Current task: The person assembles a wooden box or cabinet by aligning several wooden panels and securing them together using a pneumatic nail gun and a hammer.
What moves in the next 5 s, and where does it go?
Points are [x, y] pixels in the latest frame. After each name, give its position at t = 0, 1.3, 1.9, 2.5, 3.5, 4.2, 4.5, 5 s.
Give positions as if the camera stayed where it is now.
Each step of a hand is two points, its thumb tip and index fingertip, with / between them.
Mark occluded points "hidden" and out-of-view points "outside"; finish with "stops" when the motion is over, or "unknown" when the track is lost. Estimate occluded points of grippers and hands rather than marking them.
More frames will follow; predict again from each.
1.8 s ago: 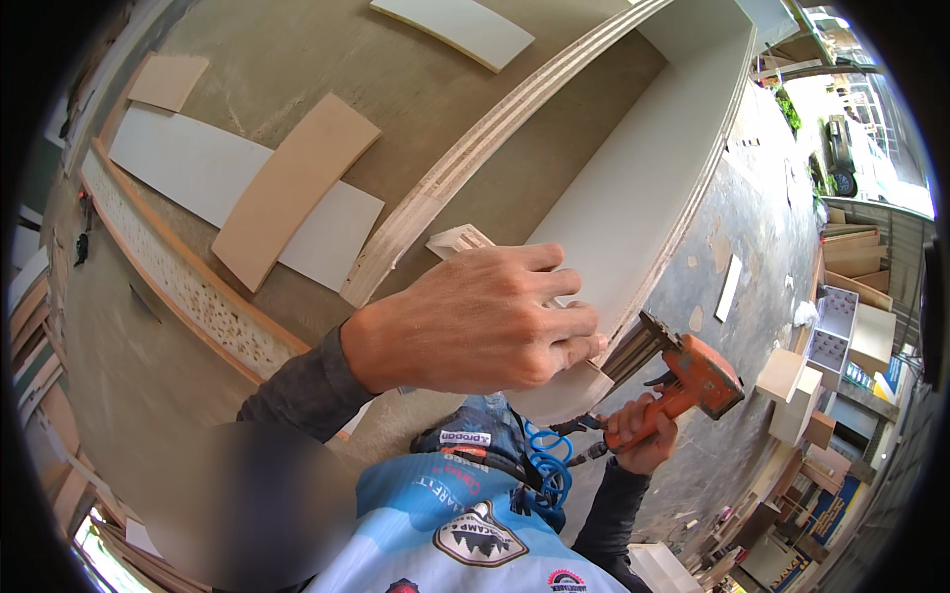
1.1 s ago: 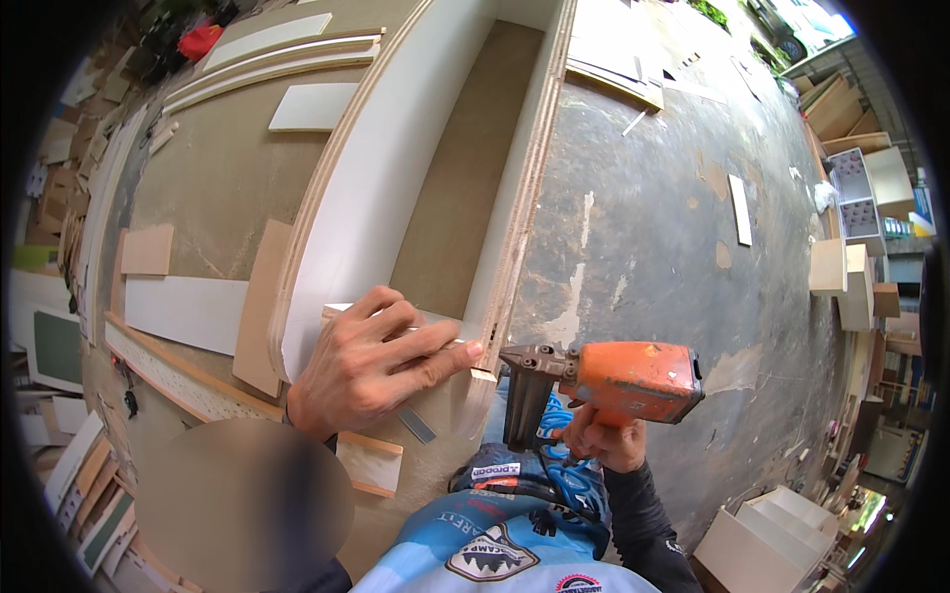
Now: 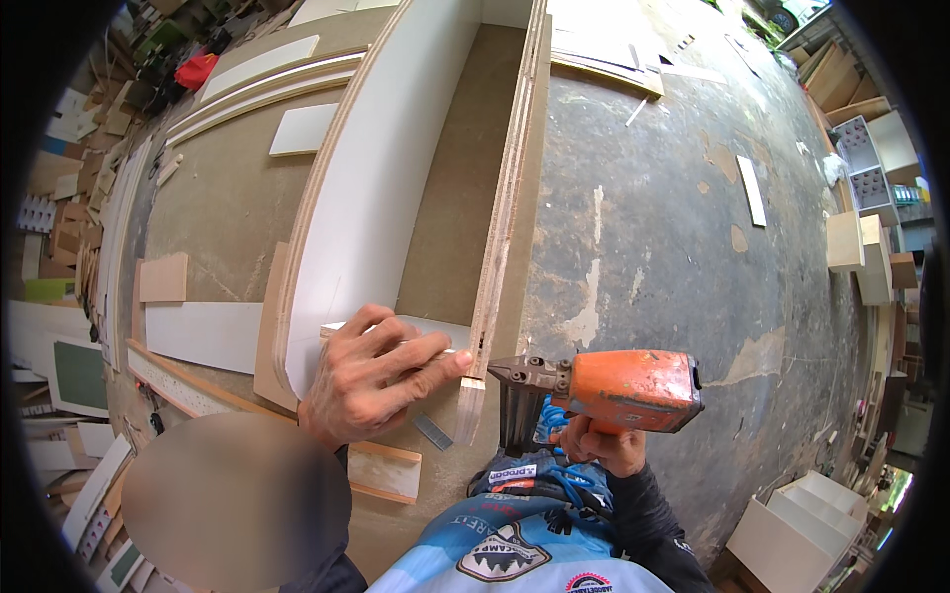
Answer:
orange pneumatic nail gun: [609, 390] [599, 385] [599, 382] [683, 328] [699, 297] [698, 302] [700, 300] [686, 301]
long plywood box with white lining: [423, 193] [428, 188] [431, 189] [372, 227] [395, 215] [401, 217] [393, 220] [385, 223]
blue coiled air hose: [561, 437] [557, 459] [559, 459] [574, 449] [602, 449] [596, 453] [599, 455] [589, 458]
left hand: [437, 377]/[471, 353] [435, 372]/[468, 350] [420, 367]/[436, 295] [406, 373]/[384, 308] [424, 371]/[438, 346] [433, 356]/[434, 342] [426, 364]/[430, 342] [431, 359]/[423, 339]
right hand: [583, 440]/[567, 409] [569, 434]/[565, 429] [570, 432]/[567, 425] [653, 373]/[648, 339] [664, 351]/[660, 323] [662, 349]/[645, 336] [665, 348]/[647, 344] [651, 343]/[640, 337]

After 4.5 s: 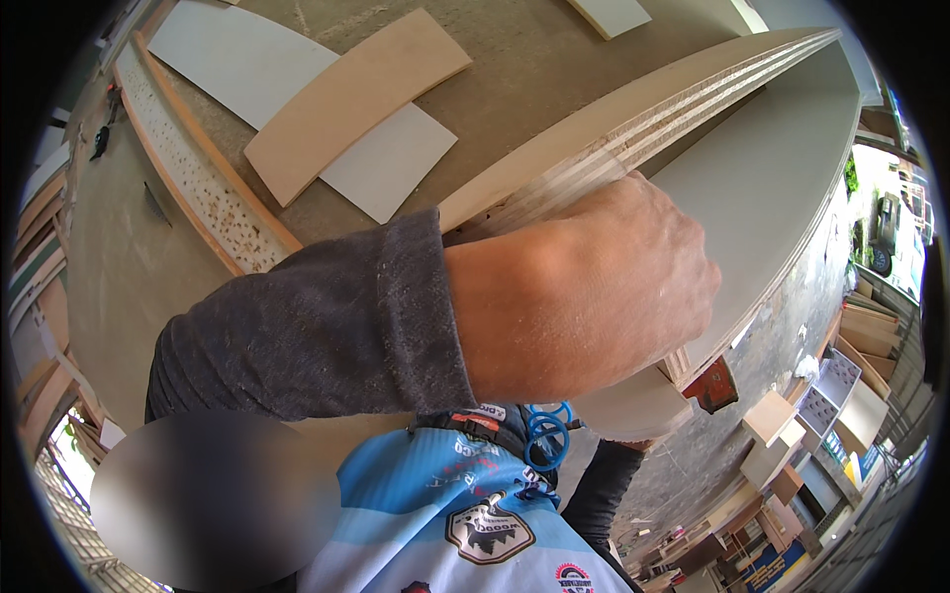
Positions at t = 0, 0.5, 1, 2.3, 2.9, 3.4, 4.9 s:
orange pneumatic nail gun: [710, 387] [709, 383] [703, 383] hidden [604, 345] [568, 329] [569, 328]
blue coiled air hose: [546, 434] [545, 436] [544, 437] [501, 461] [491, 459] [486, 445] [485, 448]
left hand: [596, 312]/[610, 290] [613, 316]/[617, 288] [578, 303]/[575, 300] [548, 298]/[569, 285] [529, 264]/[549, 261] [499, 253]/[545, 254] [476, 259]/[541, 249]
right hand: [660, 395]/[647, 379] [663, 388]/[654, 373] [655, 385]/[652, 385] [578, 365]/[562, 348] [553, 354]/[547, 334] [539, 356]/[534, 334] [538, 359]/[534, 338]

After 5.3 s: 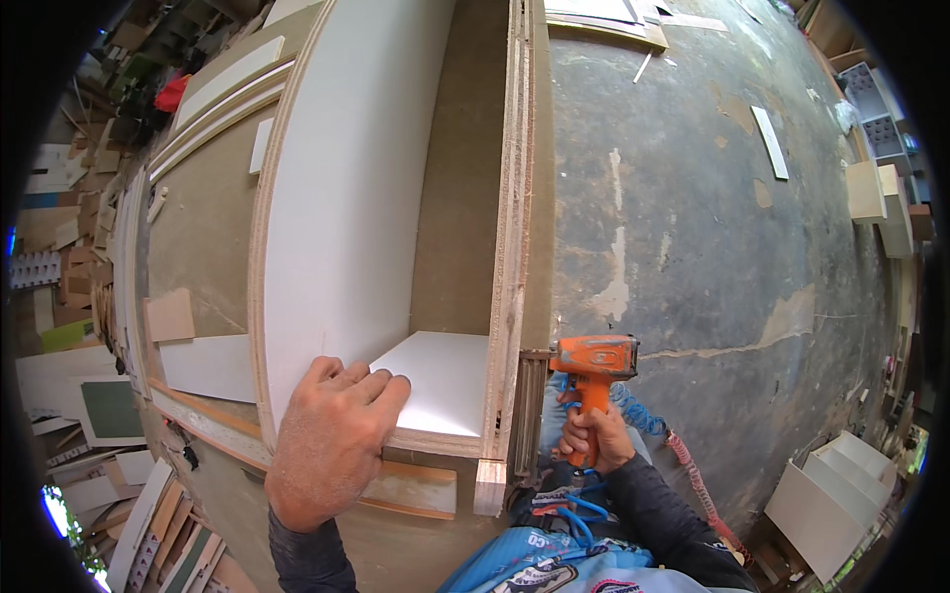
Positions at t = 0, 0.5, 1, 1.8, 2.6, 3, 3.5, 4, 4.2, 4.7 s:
orange pneumatic nail gun: [588, 365] [592, 370] [595, 375] [604, 386] [617, 399] [623, 405] [723, 296] [691, 199] [677, 169] [608, 34]
long plywood box with white lining: [413, 205] [412, 203] [412, 202] [412, 200] [414, 199] [417, 201] [421, 201] [421, 201] [412, 198] [423, 76]
blue coiled air hose: [579, 513] [581, 516] [578, 517] [569, 512] [573, 441] [576, 441] [616, 412] [604, 343] [593, 338] [594, 211]
left hand: [366, 432]/[391, 398] [369, 434]/[393, 396] [367, 432]/[392, 396] [370, 429]/[392, 397] [375, 423]/[386, 405] [371, 429]/[395, 398] [335, 501]/[239, 460] [361, 437]/[300, 442] [335, 414]/[310, 405] [352, 443]/[336, 435]
right hand: [579, 418]/[565, 399] [583, 424]/[568, 405] [587, 430]/[569, 410] [592, 443]/[573, 421] [593, 461]/[579, 431] [595, 464]/[582, 433] [697, 344]/[688, 311] [684, 241]/[676, 228] [669, 201]/[663, 194] [604, 47]/[602, 55]

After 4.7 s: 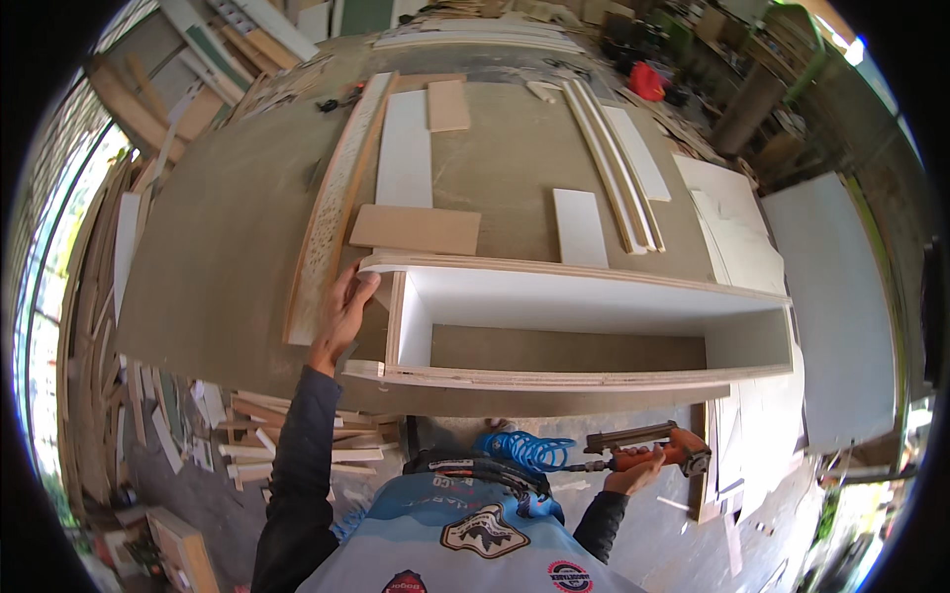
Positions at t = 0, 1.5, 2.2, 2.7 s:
orange pneumatic nail gun: [671, 448] [666, 472] [676, 457] [588, 429]
long plywood box with white lining: [579, 326] [522, 316] [508, 342] [513, 367]
blue coiled air hose: [527, 451] [517, 459] [517, 441] [517, 432]
left hand: [373, 279]/[371, 265] [376, 388]/[405, 311] [384, 433]/[412, 344] [418, 445]/[377, 413]
right hand: [659, 446]/[653, 446] [650, 468]/[654, 465] [670, 446]/[666, 445] [590, 421]/[590, 420]

